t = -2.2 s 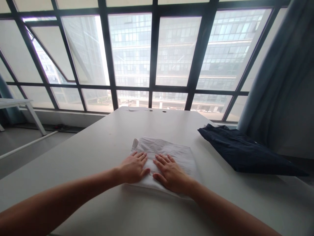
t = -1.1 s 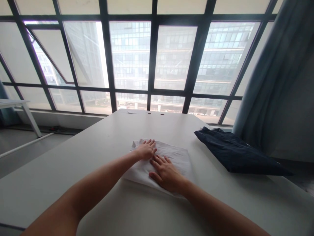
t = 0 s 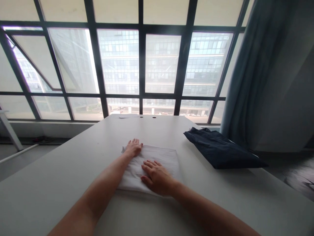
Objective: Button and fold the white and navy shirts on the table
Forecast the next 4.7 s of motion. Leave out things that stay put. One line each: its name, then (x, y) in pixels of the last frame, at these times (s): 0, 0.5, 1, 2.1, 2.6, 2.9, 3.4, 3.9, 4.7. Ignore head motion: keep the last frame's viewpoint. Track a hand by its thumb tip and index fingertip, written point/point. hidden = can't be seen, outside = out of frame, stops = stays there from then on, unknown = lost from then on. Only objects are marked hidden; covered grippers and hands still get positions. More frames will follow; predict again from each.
left hand: (143, 144)/(140, 140) (147, 176)/(148, 164) (122, 154)/(121, 147) (119, 153)/(116, 152) (120, 146)/(117, 146) (121, 150)/(119, 147) (116, 150)/(117, 147) (135, 159)/(135, 151) (144, 176)/(146, 163)
right hand: (142, 176)/(141, 165) (162, 157)/(165, 151) (157, 158)/(164, 158) (160, 158)/(164, 152) stops

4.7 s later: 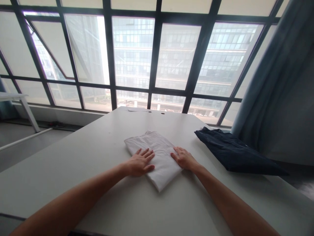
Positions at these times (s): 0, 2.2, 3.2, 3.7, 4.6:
white long-sleeved shirt: (155, 157) hidden (235, 146) stops
left hand: (156, 168)/(157, 156) (143, 154)/(142, 148) (151, 151)/(147, 144) (151, 151)/(146, 144) (149, 153)/(148, 148)

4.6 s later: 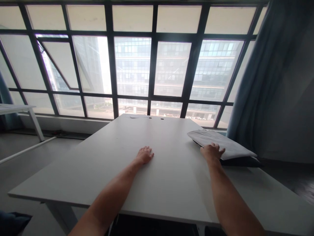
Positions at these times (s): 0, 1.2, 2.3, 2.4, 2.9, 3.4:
white long-sleeved shirt: (220, 144) (169, 154) (155, 175) (155, 175) (155, 179) (165, 177)
left hand: (153, 154)/(152, 150) (153, 148)/(149, 140) (143, 139)/(145, 143) (153, 155)/(151, 151) (157, 160)/(155, 158) (138, 152)/(134, 152)
right hand: (201, 147)/(203, 147) (181, 152)/(185, 152) (173, 146)/(171, 143) (167, 151)/(165, 149) (161, 162)/(160, 161) (189, 157)/(187, 156)

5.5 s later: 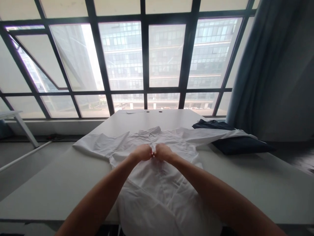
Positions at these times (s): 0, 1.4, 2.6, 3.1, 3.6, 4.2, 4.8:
white long-sleeved shirt: (159, 174) (160, 175) (161, 175) (162, 175) (162, 174) (164, 175) (166, 174)
left hand: (153, 156)/(151, 157) (156, 154)/(157, 155) (158, 154)/(158, 157) (157, 154)/(158, 157) (155, 149)/(156, 152) (153, 166)/(151, 169) (163, 153)/(160, 152)
right hand: (154, 154)/(156, 157) (156, 154)/(159, 155) (159, 155)/(160, 158) (160, 154)/(160, 156) (162, 154)/(163, 158) (159, 152)/(160, 150) (162, 147)/(162, 150)

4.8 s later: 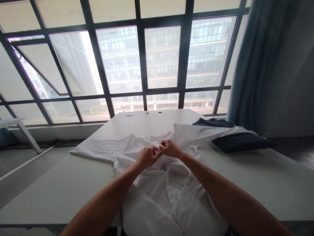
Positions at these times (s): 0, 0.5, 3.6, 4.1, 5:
white long-sleeved shirt: (164, 174) (158, 175) (113, 141) (109, 144) (98, 152)
navy shirt: (235, 140) (235, 140) (235, 140) (235, 140) (232, 133)
left hand: (161, 152)/(158, 151) (158, 147)/(156, 150) (134, 134)/(129, 132) unknown
right hand: (160, 146)/(160, 150) (158, 146)/(159, 149) (201, 138)/(200, 133) (206, 138)/(208, 133) (211, 139)/(215, 134)

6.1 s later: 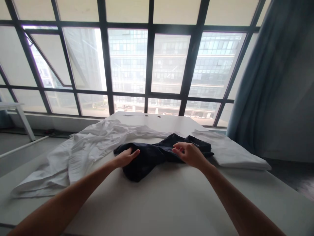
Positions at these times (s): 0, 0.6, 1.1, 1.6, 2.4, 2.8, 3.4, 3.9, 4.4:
navy shirt: (157, 154) (148, 145) (156, 173) (146, 186) (135, 188) (138, 189) (143, 187) (146, 190) (146, 193)
left hand: (139, 150)/(138, 149) (127, 146)/(129, 143) (137, 160)/(140, 152) (142, 168)/(142, 172) (99, 132)/(101, 129) (136, 162)/(140, 157) (142, 167)/(149, 162) (150, 167)/(151, 163) (148, 167)/(150, 166)
right hand: (174, 151)/(174, 149) (171, 157)/(172, 149) (174, 150)/(179, 143) (164, 167)/(164, 166) (178, 159)/(171, 152) (170, 162)/(162, 162) (169, 153)/(169, 155) (153, 165)/(154, 168) (155, 164)/(156, 169)

